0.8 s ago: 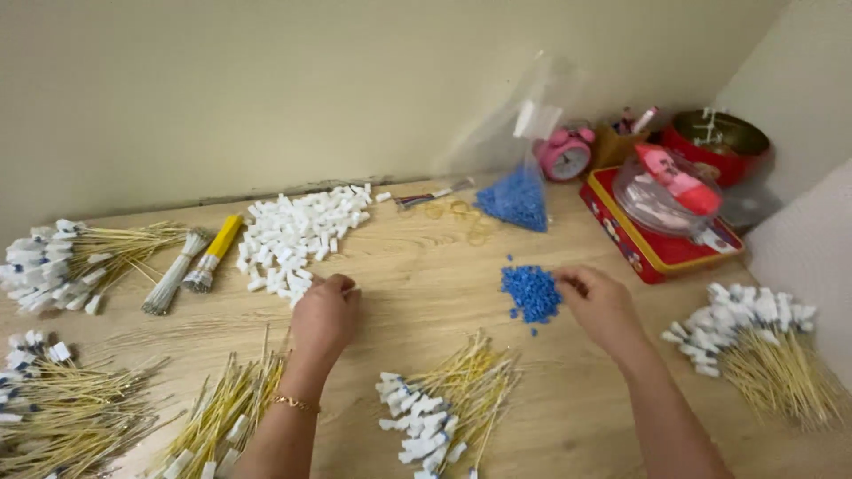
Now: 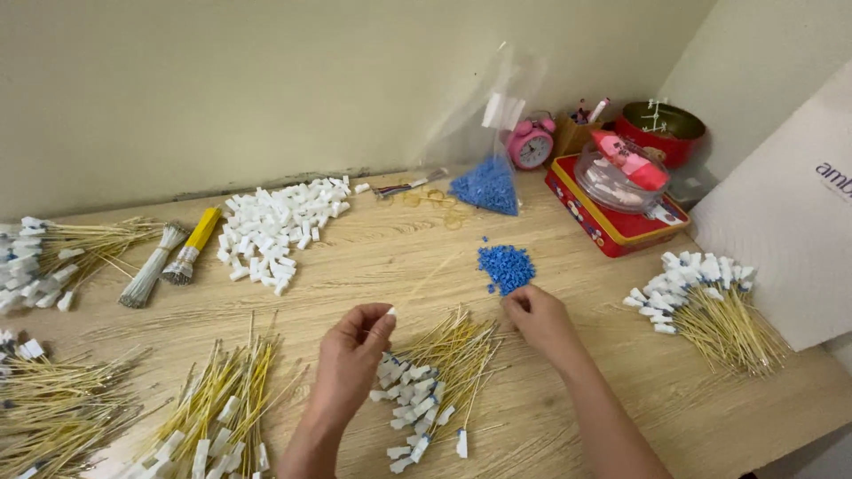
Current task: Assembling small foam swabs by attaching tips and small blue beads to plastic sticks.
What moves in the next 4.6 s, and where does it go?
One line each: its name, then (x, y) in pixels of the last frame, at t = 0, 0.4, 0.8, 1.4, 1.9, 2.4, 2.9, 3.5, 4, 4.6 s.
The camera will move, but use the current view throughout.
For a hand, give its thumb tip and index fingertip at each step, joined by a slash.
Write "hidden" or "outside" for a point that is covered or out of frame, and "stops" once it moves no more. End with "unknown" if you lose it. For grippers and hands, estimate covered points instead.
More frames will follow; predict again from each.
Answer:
yellow stick with white tip: (417, 289) (454, 292) (456, 294) (455, 293) (453, 293) (457, 290) (447, 326) hidden hidden hidden
small blue bead: (505, 299) (461, 323) (446, 323) (445, 324) hidden hidden hidden hidden hidden hidden
small bunch of white-tipped yellow sticks with blue beads: (434, 383) (434, 383) (434, 383) (434, 383) (434, 383) (434, 383) (434, 383) (437, 383) (407, 354) (413, 226)
left hand: (391, 319)/(393, 314) (421, 326)/(424, 318) (427, 328)/(430, 317) (423, 329)/(426, 319) (429, 336)/(432, 324) (428, 333)/(428, 316) (417, 344)/(414, 332) (383, 384)/(387, 350) (303, 460)/(291, 424) (276, 454)/(283, 424)
right hand: (505, 303)/(510, 306) (468, 321)/(462, 321) (457, 326)/(449, 317) (453, 331)/(444, 319) (448, 321)/(441, 311) (453, 331)/(442, 308) (493, 336)/(479, 312) (478, 385)/(429, 335) (447, 359)/(424, 331) (433, 247)/(437, 232)

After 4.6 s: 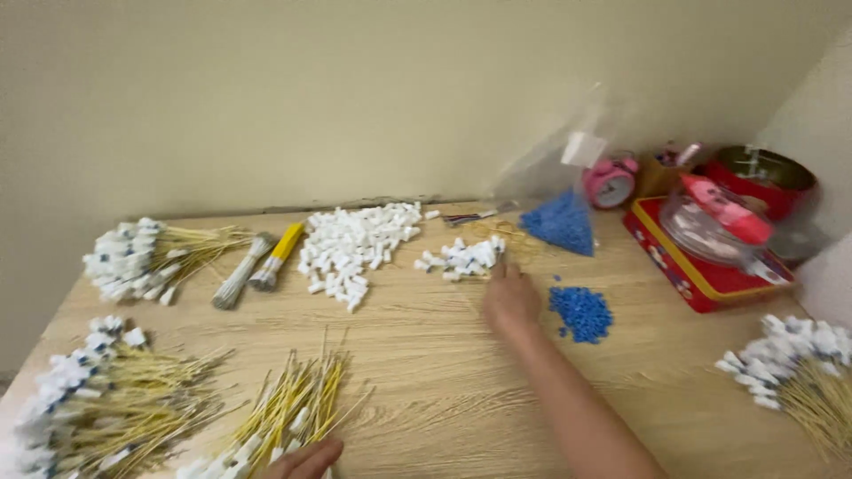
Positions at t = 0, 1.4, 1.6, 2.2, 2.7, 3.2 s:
large bunch of white-tipped yellow sticks: (282, 423) (370, 442) (432, 419) (459, 392) stops
left hand: (326, 472)/(335, 442) (397, 450)/(392, 401) (459, 436)/(461, 390) (411, 422)/(408, 401) (468, 405)/(456, 397) (444, 407)/(437, 398)
right hand: (496, 283)/(501, 268) (450, 447)/(418, 411) (529, 400)/(515, 380) (562, 326)/(567, 322) (572, 330)/(577, 328) (573, 333)/(576, 326)

